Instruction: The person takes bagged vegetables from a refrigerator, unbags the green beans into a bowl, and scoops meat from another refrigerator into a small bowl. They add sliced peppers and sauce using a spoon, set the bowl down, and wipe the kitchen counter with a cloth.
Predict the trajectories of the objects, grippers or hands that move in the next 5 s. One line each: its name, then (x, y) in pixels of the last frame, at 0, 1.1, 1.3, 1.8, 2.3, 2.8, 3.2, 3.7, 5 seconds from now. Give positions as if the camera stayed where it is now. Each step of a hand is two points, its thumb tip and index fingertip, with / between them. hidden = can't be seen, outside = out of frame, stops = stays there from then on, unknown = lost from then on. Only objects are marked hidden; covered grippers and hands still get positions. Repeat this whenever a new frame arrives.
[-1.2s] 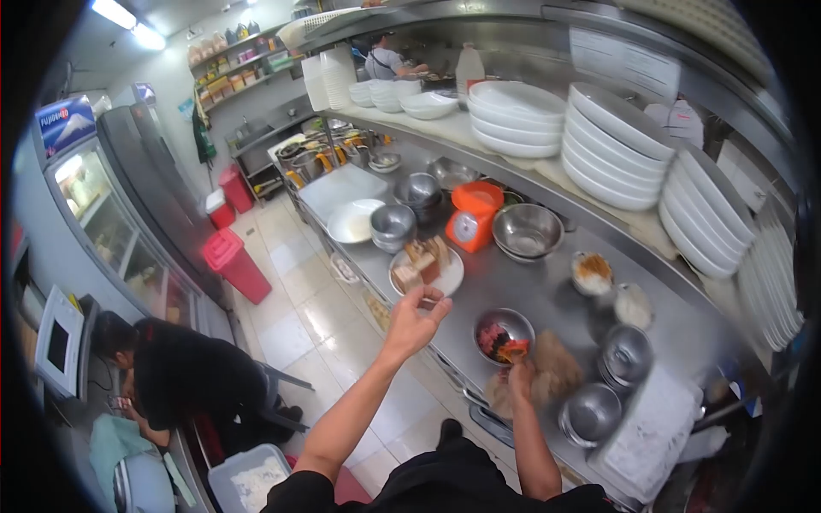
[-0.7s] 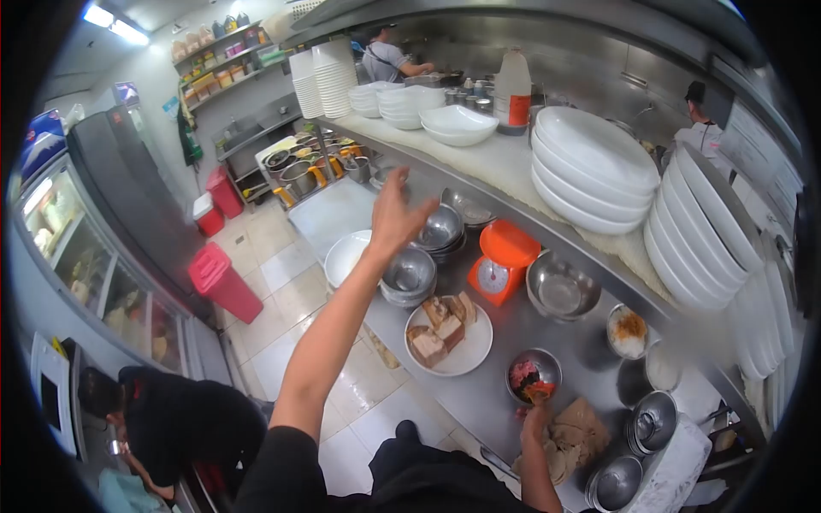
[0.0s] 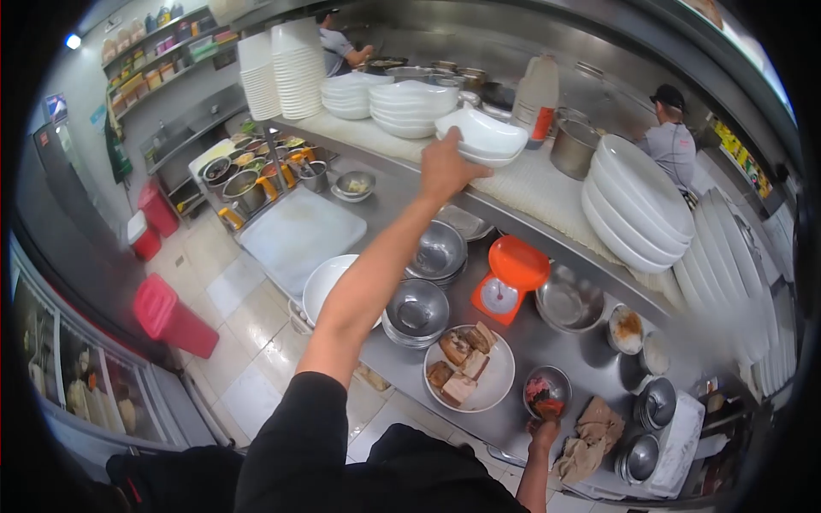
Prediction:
small steel bowl of meat and peppers: (548, 392) (617, 370) (594, 368) stops
white square dish: (482, 133) (574, 378) (579, 377) (587, 375) stops
brown cloth: (589, 440) (589, 440) (589, 440) (589, 440) (588, 444) (568, 440) (551, 432) (544, 433) (598, 431)
left hand: (490, 172)/(460, 140) (553, 404)/(548, 387) (562, 399)/(561, 383) (566, 404)/(570, 380) (561, 445)/(566, 425) (573, 458)/(577, 423) (551, 447)/(555, 419) (559, 422)/(554, 409) (523, 453)/(510, 445)
right hand: (551, 408)/(547, 406) (619, 387)/(611, 387) (602, 382)/(598, 385) (611, 396)/(619, 393) (585, 429)/(594, 424) (584, 422)/(571, 420) (566, 414)/(550, 413) (566, 415)/(547, 411) (585, 434)/(608, 422)

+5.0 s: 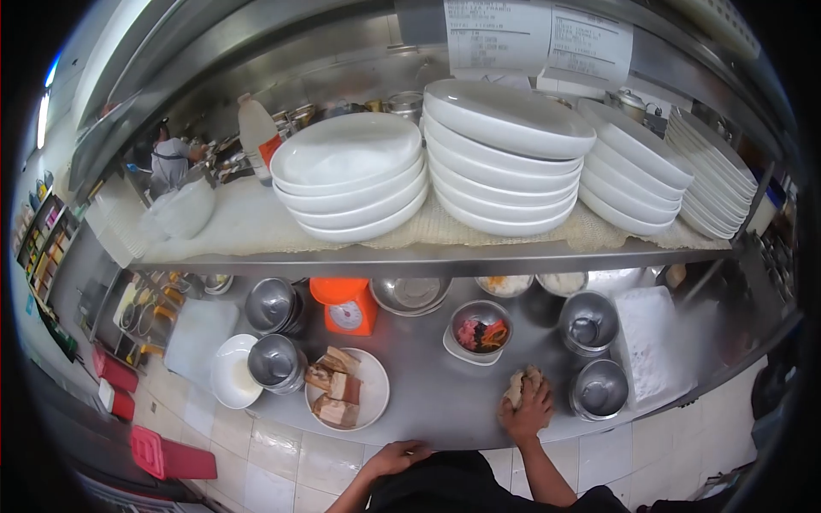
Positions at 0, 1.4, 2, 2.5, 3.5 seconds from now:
left hand: (429, 449)/(425, 443) (334, 502)/(334, 502) (330, 507)/(333, 510) outside (246, 500)/(252, 503)
right hand: (507, 399)/(528, 376) (511, 389)/(529, 383) (510, 386)/(532, 374) (499, 389)/(528, 375) (181, 418)/(178, 409)

